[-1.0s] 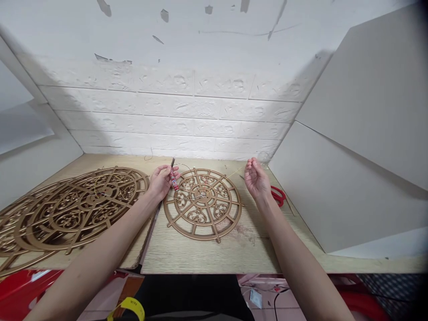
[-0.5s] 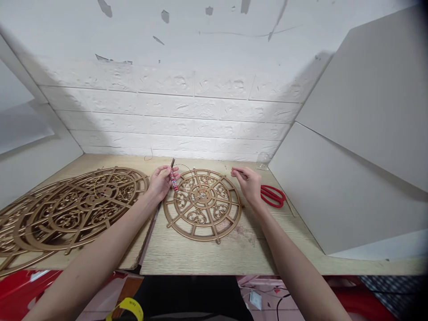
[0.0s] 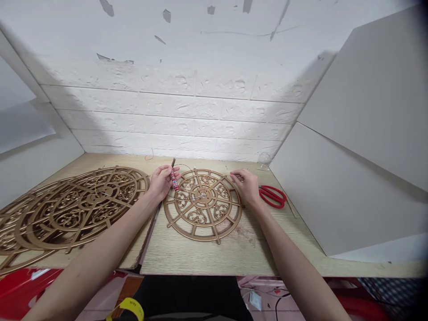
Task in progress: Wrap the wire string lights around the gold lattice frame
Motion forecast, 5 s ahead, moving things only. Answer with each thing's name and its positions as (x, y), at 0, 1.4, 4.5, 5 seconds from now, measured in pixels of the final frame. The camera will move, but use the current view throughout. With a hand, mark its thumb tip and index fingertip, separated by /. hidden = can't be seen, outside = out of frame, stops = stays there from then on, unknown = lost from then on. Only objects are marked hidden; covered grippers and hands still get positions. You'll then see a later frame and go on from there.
small red patterned tube with thin gold wire: (175, 183) (186, 189) stops
left hand: (173, 169)/(169, 168) (182, 175)/(179, 174) (188, 174)/(183, 172) (187, 174)/(181, 173)
right hand: (232, 174)/(229, 176) (192, 197)/(194, 201) unknown

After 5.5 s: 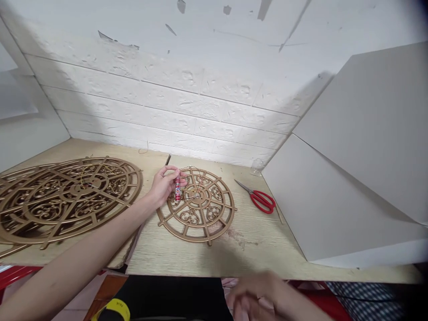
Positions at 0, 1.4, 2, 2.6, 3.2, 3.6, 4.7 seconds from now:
small red patterned tube with thin gold wire: (178, 190) (177, 187) (180, 188) (180, 188) (171, 180) stops
left hand: (181, 172)/(176, 170) (177, 170)/(173, 170) (176, 172)/(173, 171) (176, 173)/(174, 172) (168, 166)/(167, 165) stops
right hand: (232, 293)/(226, 307) (183, 198)/(183, 201) (185, 198)/(187, 202) (186, 198)/(187, 202) (184, 200)/(183, 200) (186, 197)/(185, 198) (187, 209)/(198, 210)

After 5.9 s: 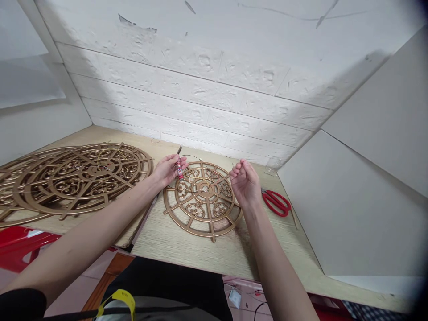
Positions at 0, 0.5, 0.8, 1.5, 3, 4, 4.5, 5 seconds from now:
small red patterned tube with thin gold wire: (180, 170) (182, 173) (187, 176) stops
left hand: (179, 158)/(178, 157) (181, 159)/(180, 157) (187, 162)/(186, 161) (189, 164)/(186, 162) (182, 160)/(180, 159) (185, 164)/(185, 162) stops
right hand: (243, 160)/(242, 161) (193, 186)/(189, 186) (188, 188)/(187, 182) (189, 189)/(185, 188) (193, 182)/(195, 183) (188, 188)/(188, 190) (188, 187)/(186, 183) (187, 189)/(179, 184)

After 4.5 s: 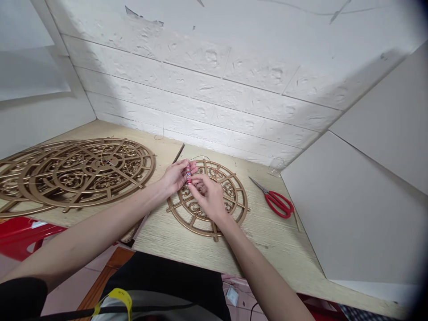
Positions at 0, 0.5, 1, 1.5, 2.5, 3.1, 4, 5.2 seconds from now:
right hand: (190, 185)/(189, 180) (190, 186)/(181, 181) (190, 187)/(182, 183) (188, 189)/(181, 180) (187, 188)/(182, 183) (188, 190)/(182, 187) (212, 188)/(217, 185) (231, 164)/(231, 161)

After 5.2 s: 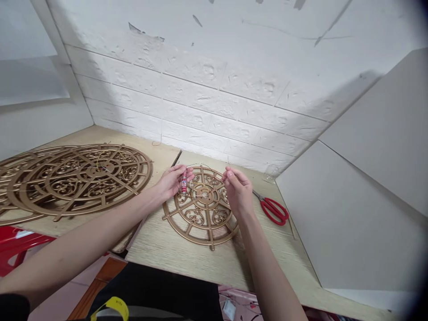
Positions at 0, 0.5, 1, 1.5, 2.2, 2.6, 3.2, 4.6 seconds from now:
right hand: (227, 172)/(227, 169) (239, 169)/(239, 169) (241, 170)/(242, 169) (187, 194)/(187, 198) (185, 194)/(183, 187) (187, 193)/(179, 189) (188, 194)/(181, 189) (186, 196)/(186, 200)

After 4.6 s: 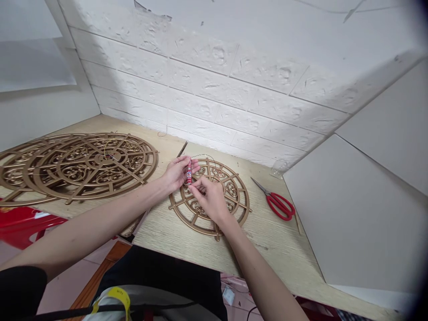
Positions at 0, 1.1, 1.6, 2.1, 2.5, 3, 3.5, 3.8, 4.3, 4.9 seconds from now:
right hand: (191, 186)/(192, 190) (191, 189)/(183, 186) (187, 190)/(181, 182) (212, 172)/(209, 167) (209, 174)/(204, 169) (208, 174)/(206, 168) (208, 176)/(208, 174) (208, 174)/(209, 174) (192, 186)/(189, 189) (190, 190)/(189, 189)

